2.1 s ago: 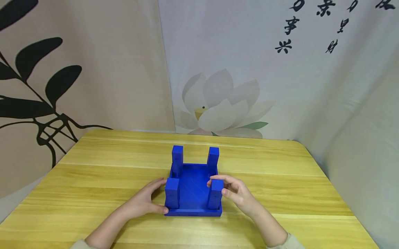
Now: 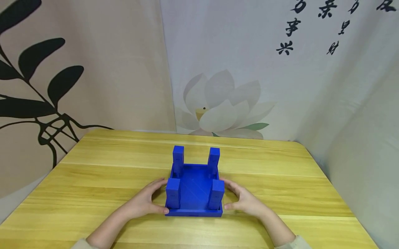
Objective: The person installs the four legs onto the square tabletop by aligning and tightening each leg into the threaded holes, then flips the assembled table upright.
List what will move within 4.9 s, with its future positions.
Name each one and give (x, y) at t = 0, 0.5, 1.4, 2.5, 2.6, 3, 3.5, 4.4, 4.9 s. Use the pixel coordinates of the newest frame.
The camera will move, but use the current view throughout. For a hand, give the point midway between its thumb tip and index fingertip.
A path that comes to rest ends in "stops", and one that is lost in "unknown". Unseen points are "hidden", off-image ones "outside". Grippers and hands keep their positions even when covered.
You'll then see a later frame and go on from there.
small blue square table with four legs: (195, 189) (195, 189) (195, 189) (196, 180) (196, 179) (195, 176) (195, 170) (197, 163) (197, 162)
left hand: (166, 194) (165, 196) (165, 197) (164, 181) (164, 180) (166, 178) (167, 168) (171, 161) (172, 160)
right hand: (217, 192) (217, 194) (217, 197) (220, 182) (219, 180) (219, 175) (219, 169) (215, 164) (215, 161)

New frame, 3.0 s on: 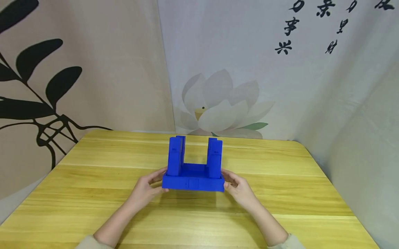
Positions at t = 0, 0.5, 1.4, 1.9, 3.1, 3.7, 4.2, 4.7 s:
small blue square table with four legs: (195, 176) (194, 170) (196, 164) (196, 162) (200, 158) (201, 159) stops
left hand: (165, 178) (166, 168) (170, 162) (171, 161) (172, 153) (172, 151) (173, 145) (174, 149)
right hand: (218, 175) (218, 170) (214, 164) (214, 161) (221, 152) (224, 149) stops

